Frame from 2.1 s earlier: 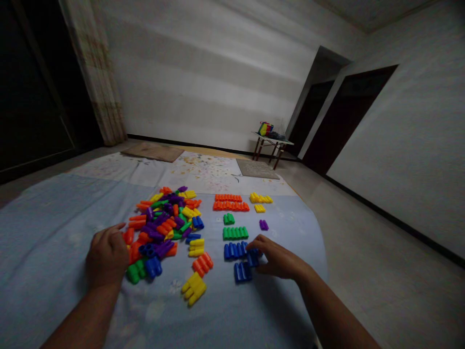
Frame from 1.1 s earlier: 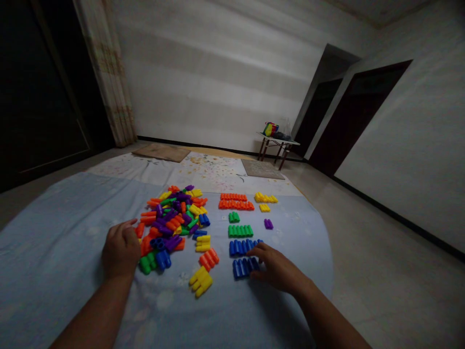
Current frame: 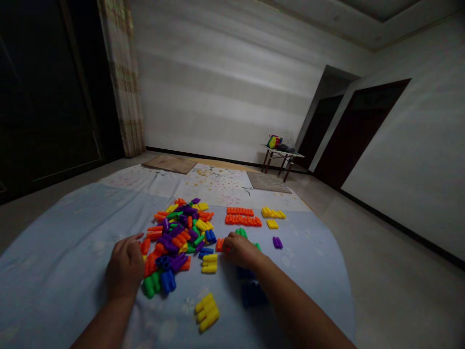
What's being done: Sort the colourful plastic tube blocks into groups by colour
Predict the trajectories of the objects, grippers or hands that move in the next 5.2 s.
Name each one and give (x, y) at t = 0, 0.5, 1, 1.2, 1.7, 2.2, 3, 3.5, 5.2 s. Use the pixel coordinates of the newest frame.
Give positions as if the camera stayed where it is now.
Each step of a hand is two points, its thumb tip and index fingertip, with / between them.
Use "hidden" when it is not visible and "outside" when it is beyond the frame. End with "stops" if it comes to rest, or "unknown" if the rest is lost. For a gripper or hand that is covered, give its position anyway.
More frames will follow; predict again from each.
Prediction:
orange three-tube block: (222, 245) (224, 244) (245, 212) (238, 209) (233, 209) stops
yellow three-tube block: (209, 264) (209, 264) (209, 264) (209, 264) (209, 264) (209, 264) (209, 264) (214, 272) (280, 223)
right hand: (227, 254)/(223, 249) (227, 249)/(223, 235) (248, 217)/(243, 206) (241, 212)/(236, 203) (238, 212)/(231, 203) (214, 243)/(212, 241) (228, 275)/(216, 266) (219, 283)/(207, 267) (282, 225)/(284, 224)

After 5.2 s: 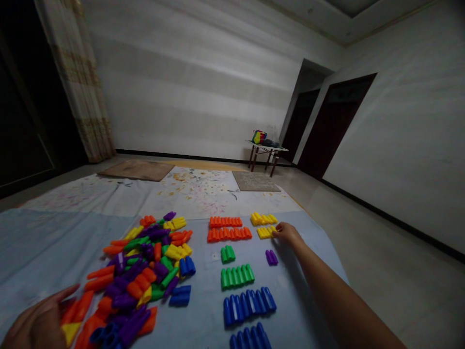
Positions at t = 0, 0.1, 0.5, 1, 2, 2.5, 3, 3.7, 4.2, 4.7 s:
yellow three-tube block: (273, 231) (274, 227) (268, 218) (272, 219) stops
yellow three-tube block: outside outside outside outside (277, 238) (277, 232) (272, 232) stops
right hand: (276, 233)/(277, 230) (276, 229)/(277, 226) (269, 217)/(269, 214) (241, 238)/(239, 234) (273, 241)/(278, 234) (276, 235)/(280, 230) (280, 230)/(278, 230) (281, 246)/(278, 242) (281, 246)/(278, 243) (274, 246)/(272, 241)

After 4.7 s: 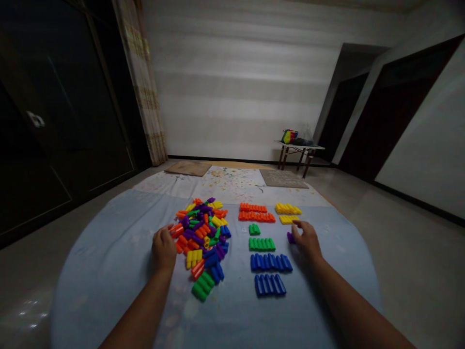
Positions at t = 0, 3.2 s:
right hand: (293, 226)/(292, 223) (262, 265)/(256, 248)

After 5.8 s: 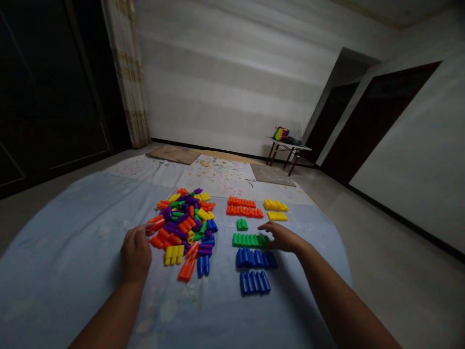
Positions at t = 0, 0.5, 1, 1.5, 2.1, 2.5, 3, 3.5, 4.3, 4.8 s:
small green tube block: hidden hidden hidden hidden (199, 234) (204, 231) (241, 215) (260, 225) (240, 234) (237, 239)
left hand: (141, 233)/(152, 227) (142, 233)/(153, 227) (146, 230)/(154, 223) (147, 231)/(156, 228) (147, 231)/(156, 228) (172, 231)/(177, 221) (179, 232)/(178, 223) (179, 232)/(177, 223) (174, 231)/(173, 224) (179, 231)/(177, 224)
right hand: (268, 247)/(257, 230) (223, 236)/(216, 226) (203, 246)/(191, 234) (202, 226)/(195, 220) (205, 241)/(196, 233) (207, 237)/(197, 226) (245, 220)/(237, 211) (263, 230)/(257, 225) (246, 242)/(235, 227) (237, 231)/(230, 219)

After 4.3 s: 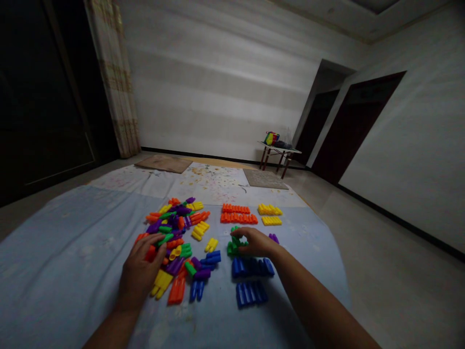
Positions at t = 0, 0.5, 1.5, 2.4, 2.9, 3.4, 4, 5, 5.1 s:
blue two-tube block: (214, 257) (214, 257) (214, 257) (214, 257) (219, 247) (249, 261) (262, 262) (256, 263) (255, 263)
left hand: (165, 246)/(164, 238) (170, 246)/(169, 238) (156, 244)/(157, 234) (193, 254)/(194, 243) (220, 254)/(220, 246) (245, 266)/(253, 255) (257, 266)/(273, 263) (265, 272)/(261, 257) (264, 270)/(258, 253)
right hand: (241, 251)/(230, 236) (231, 240)/(224, 228) (246, 246)/(240, 230) (281, 236)/(278, 234) stops

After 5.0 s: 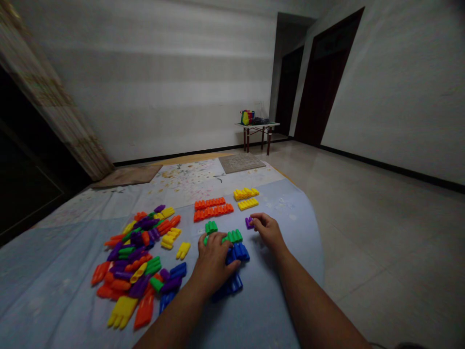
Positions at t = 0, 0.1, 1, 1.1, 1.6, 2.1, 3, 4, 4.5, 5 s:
blue two-tube block: (230, 255) (229, 256) (210, 265) stops
blue two-tube block: (178, 271) (178, 271) (178, 271) (179, 270) (178, 257) (187, 272) (210, 293) stops
purple two-tube block: (171, 285) (171, 285) hidden hidden hidden hidden hidden (179, 269) (189, 271) (188, 273)
left hand: (237, 263)/(233, 248) (236, 261)/(230, 245) (186, 257)/(185, 254) (185, 270)/(183, 263) (180, 266)/(181, 255) (186, 286)/(186, 263) (202, 314)/(214, 283) (174, 270)/(181, 264) (193, 268)/(188, 270) (190, 281)/(190, 262)

